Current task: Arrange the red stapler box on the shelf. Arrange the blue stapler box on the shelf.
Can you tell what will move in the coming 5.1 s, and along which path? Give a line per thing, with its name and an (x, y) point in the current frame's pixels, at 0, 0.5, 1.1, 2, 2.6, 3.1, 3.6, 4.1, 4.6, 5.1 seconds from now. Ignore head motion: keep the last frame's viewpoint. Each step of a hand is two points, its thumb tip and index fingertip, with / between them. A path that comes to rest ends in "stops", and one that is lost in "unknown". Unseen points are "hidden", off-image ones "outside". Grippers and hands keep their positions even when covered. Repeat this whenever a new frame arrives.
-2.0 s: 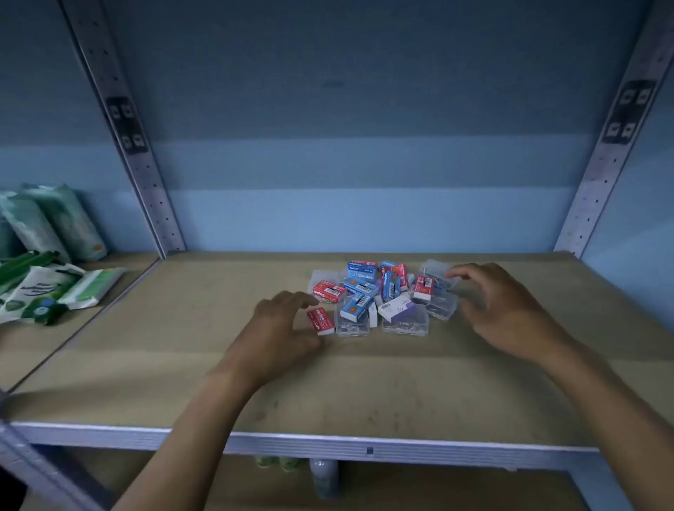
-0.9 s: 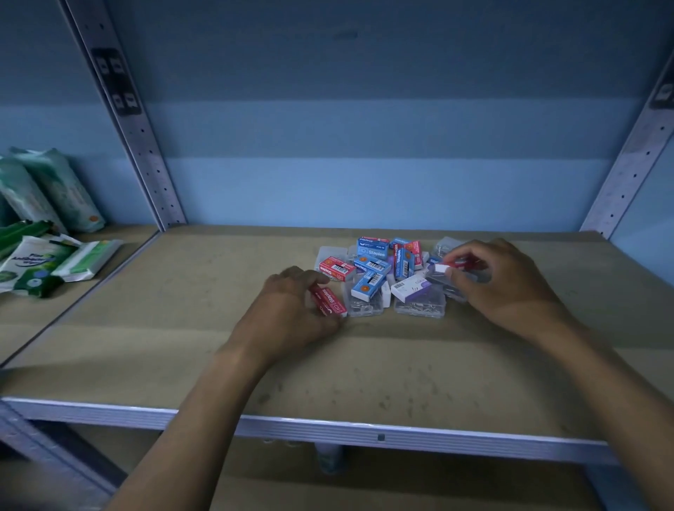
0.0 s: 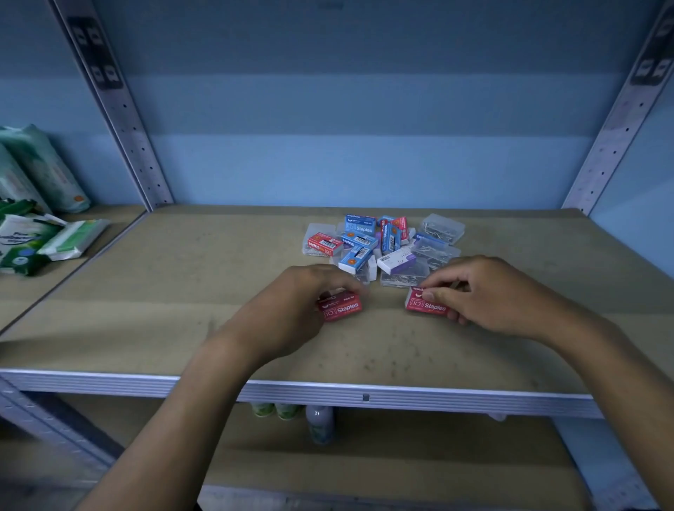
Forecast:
red staples box: (340, 306) (344, 317) (345, 317) (418, 325) (477, 346) (481, 349) (477, 355) stops
red staples box: (425, 301) (423, 311) (425, 312) (492, 327) (561, 356) (562, 364) (554, 358) stops
left hand: (315, 307)/(363, 289) (322, 309)/(373, 278) (356, 323)/(366, 301) (431, 333)/(438, 320) (493, 354)/(501, 340) (513, 364)/(509, 343) (454, 315)/(443, 303) (367, 282)/(362, 253) (366, 274)/(354, 246) (364, 271)/(353, 247)
right hand: (420, 290)/(416, 295) (416, 303)/(407, 305) (423, 298)/(413, 295) (488, 319)/(479, 313) (551, 343)/(541, 342) (551, 351)/(539, 343) (506, 319)/(492, 308) (423, 279)/(413, 246) (385, 247)/(385, 216) (384, 241)/(380, 222)

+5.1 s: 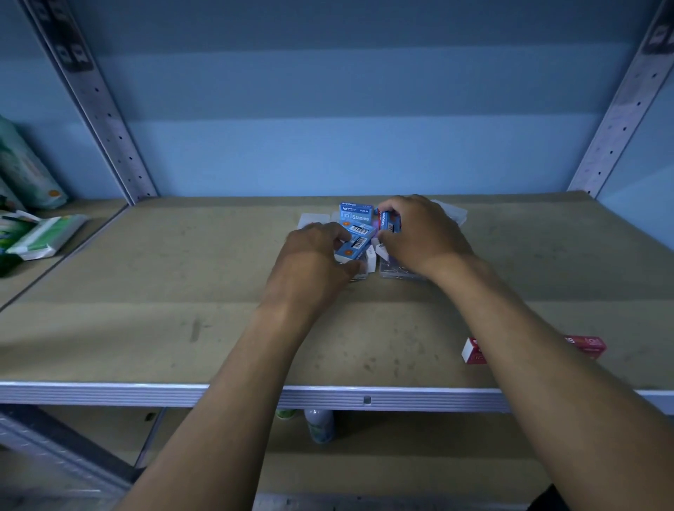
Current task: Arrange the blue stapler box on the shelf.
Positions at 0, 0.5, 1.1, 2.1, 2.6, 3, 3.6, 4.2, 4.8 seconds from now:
blue staples box: (354, 247) (358, 240) (359, 243) (363, 302) (365, 304) (380, 299) (528, 289) outside outside
blue staples box: (389, 220) (393, 223) (404, 218) (422, 302) (423, 304) (437, 299) (569, 306) outside outside
left hand: (362, 262)/(349, 237) (357, 246)/(354, 238) (347, 241)/(349, 238) (351, 284)/(355, 285) (369, 297)/(371, 278) (377, 294)/(385, 280) (513, 283)/(518, 264) (655, 326)/(655, 293) outside
right hand: (382, 229)/(377, 209) (392, 229)/(378, 219) (428, 218)/(396, 182) (428, 295)/(394, 240) (420, 294)/(407, 281) (438, 289)/(421, 284) (561, 295)/(543, 286) outside outside

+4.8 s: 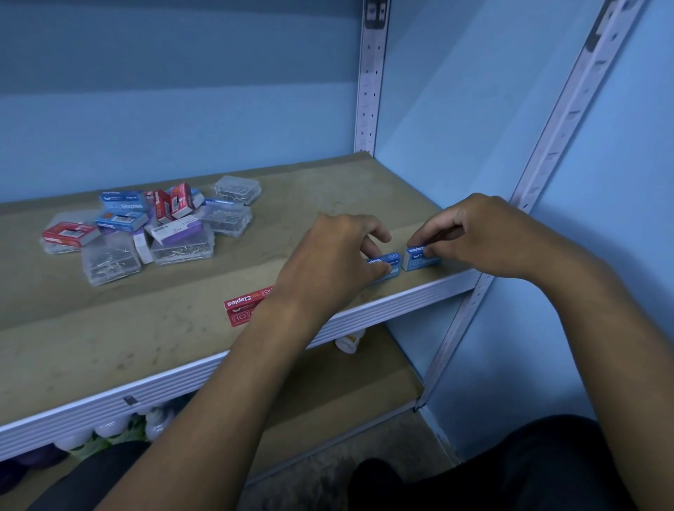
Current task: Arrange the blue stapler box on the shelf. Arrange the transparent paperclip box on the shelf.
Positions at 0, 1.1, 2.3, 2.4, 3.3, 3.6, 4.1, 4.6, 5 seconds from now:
blue staples box: (385, 266) (306, 284) stops
blue staples box: (422, 257) (388, 262) stops
transparent paperclip box: (112, 259) hidden (89, 244) (84, 242) (87, 289) (94, 294) (65, 300) (57, 297) outside
transparent paperclip box: (183, 245) (183, 245) (173, 247) (170, 245) (175, 263) (179, 267) (167, 270) (163, 269) (75, 296)
left hand: (390, 266)/(388, 235) (156, 243)/(150, 229) (116, 255)/(81, 225) (113, 254)/(75, 224) (108, 245)/(71, 262) (120, 258)/(81, 266) (88, 274)/(81, 262) (46, 293)/(65, 262) outside
right hand: (424, 251)/(411, 249) (226, 234)/(204, 232) (181, 259)/(167, 238) (174, 255)/(167, 237) (194, 234)/(168, 247) (196, 238)/(172, 252) (170, 239)/(164, 237) (180, 256)/(158, 239) (106, 279)/(80, 260)

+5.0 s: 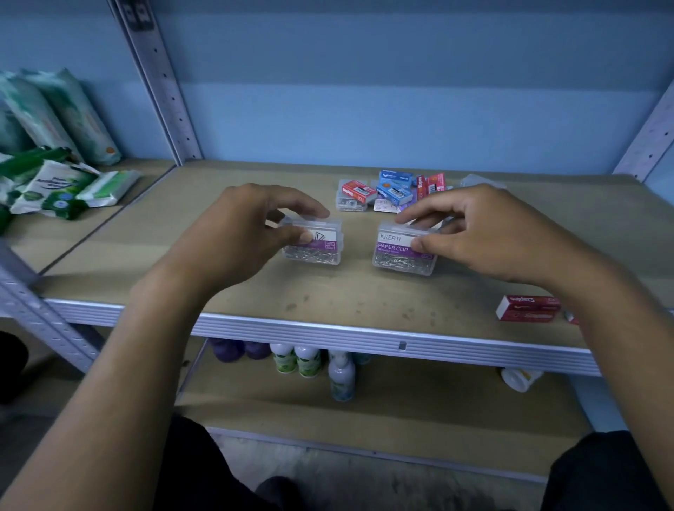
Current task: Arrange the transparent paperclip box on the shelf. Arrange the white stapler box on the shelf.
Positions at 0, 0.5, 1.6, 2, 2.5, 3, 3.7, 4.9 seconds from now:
transparent paperclip box: (313, 241) (253, 256) (235, 278) (241, 274) stops
transparent paperclip box: (405, 250) (331, 264) (306, 282) (319, 275) stops
white and purple staples box: (414, 212) (414, 212) (414, 212) (414, 212) (414, 212) (416, 218) (415, 227) (421, 249)
white and purple staples box: (433, 214) (433, 214) (433, 214) (433, 214) (433, 214) (432, 217) (437, 242) (459, 246)
left hand: (311, 235)/(326, 216) (253, 248)/(269, 228) (251, 259)/(256, 236) (288, 235)/(290, 225) (400, 231)/(394, 205) (428, 239)/(417, 209) (415, 228)/(411, 212) (430, 262)/(411, 243)
right hand: (412, 243)/(398, 222) (348, 254)/(332, 232) (321, 259)/(316, 244) (389, 236)/(372, 238) (439, 230)/(431, 203) (429, 230)/(421, 206) (443, 247)/(433, 232) (478, 241)/(451, 235)

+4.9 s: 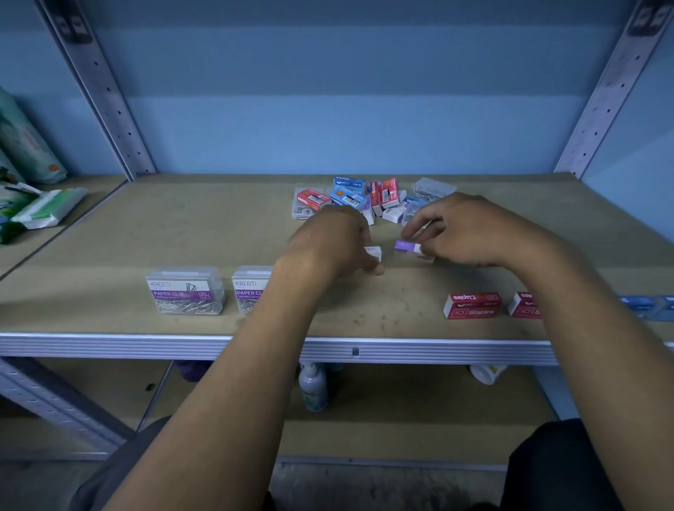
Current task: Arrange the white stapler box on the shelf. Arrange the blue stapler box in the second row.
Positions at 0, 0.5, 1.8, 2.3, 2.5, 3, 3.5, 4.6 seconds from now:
white and purple staples box: (373, 254) (364, 258) (351, 295) (346, 297) stops
white and purple staples box: (412, 249) (412, 253) (406, 294) stops
blue staples box: (349, 198) (349, 198) (349, 198) (349, 198) (349, 198) (349, 198) (348, 198) (339, 180)
blue staples box: (350, 185) (350, 185) (350, 185) (350, 185) (350, 185) (350, 185) (354, 184) (364, 172)
left hand: (382, 266)/(363, 249) (362, 256)/(371, 247) (355, 297)/(360, 283) (369, 287)/(357, 273) (361, 252)/(344, 230) (344, 211)/(342, 182) (344, 214)/(342, 189) (333, 178)/(333, 168)
right hand: (426, 243)/(401, 238) (416, 250)/(403, 242) (405, 294)/(395, 288) (404, 271)/(396, 274) (402, 249)/(392, 238) (375, 188)/(371, 172) (361, 187)/(361, 178) (376, 169)/(374, 165)

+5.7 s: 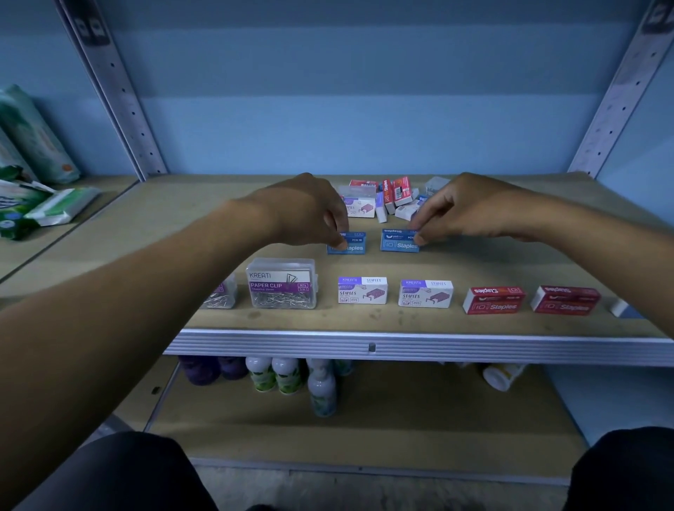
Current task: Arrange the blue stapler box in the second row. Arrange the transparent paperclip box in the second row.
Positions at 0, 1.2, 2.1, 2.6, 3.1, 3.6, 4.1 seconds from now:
blue staples box: (348, 243) (422, 231) (599, 264) (606, 275) stops
blue staples box: (400, 241) (494, 231) outside outside outside outside hidden
left hand: (345, 241)/(344, 230) (426, 226)/(434, 215) (613, 258)/(623, 244) (632, 274)/(631, 257) (579, 250)/(557, 244) (410, 238)/(405, 216) (349, 225)/(342, 190)
right hand: (413, 240)/(411, 231) (489, 226)/(483, 217) outside/(667, 249) outside/(669, 262) (624, 241)/(608, 235) (510, 232)/(496, 225) (443, 227)/(433, 197)

